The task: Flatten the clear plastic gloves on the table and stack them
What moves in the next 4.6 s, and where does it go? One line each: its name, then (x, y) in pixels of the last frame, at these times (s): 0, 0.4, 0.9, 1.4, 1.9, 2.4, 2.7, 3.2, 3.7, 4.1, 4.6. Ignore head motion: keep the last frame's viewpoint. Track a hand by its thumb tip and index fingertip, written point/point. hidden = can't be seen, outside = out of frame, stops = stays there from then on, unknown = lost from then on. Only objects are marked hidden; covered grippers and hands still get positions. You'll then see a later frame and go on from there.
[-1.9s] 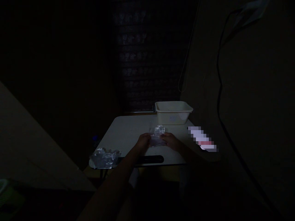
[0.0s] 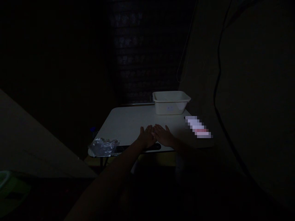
left hand: (157, 138)/(155, 128) (157, 138)/(155, 128) (157, 138)/(156, 128) (157, 137)/(155, 129) (150, 128)/(150, 129) (148, 128)/(149, 127) (148, 128)/(149, 126) (148, 123)/(150, 124) (154, 119)/(154, 121) (153, 121)/(154, 122) (152, 121)/(152, 121)
right hand: (152, 134)/(152, 128) (152, 134)/(152, 128) (152, 134)/(152, 128) (152, 133)/(152, 128) (160, 126)/(159, 127) (159, 127)/(158, 127) (159, 126)/(158, 127) (155, 123)/(153, 122) (158, 119)/(156, 120) stops

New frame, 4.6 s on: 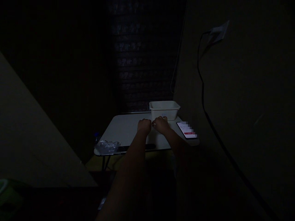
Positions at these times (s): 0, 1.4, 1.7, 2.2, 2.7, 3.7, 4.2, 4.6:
right hand: (154, 124)/(153, 125) (161, 124)/(159, 123) (153, 125)/(152, 124) (154, 123)/(153, 125) (157, 122)/(156, 124) (155, 126)/(154, 124) (154, 123)/(154, 124) (156, 123)/(155, 125)

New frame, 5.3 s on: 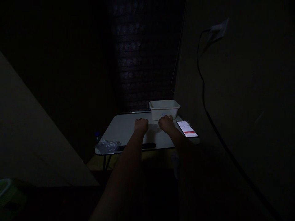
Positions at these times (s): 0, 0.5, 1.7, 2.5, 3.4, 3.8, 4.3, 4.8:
right hand: (160, 122)/(160, 124) (154, 123)/(153, 124) stops

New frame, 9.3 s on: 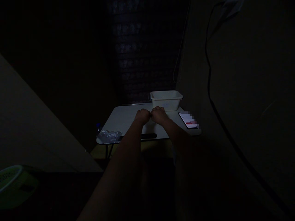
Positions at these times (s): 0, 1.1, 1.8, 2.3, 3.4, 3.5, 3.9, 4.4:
clear plastic glove: (151, 123) (151, 123) (152, 122) (152, 121) (155, 119) (155, 119) (155, 119) (154, 122)
right hand: (152, 115)/(152, 116) (153, 116)/(152, 116) (153, 116)/(153, 115) (154, 115)/(154, 116) (161, 115)/(160, 116) (161, 115)/(160, 116) (162, 116)/(161, 116) (154, 116)/(154, 116)

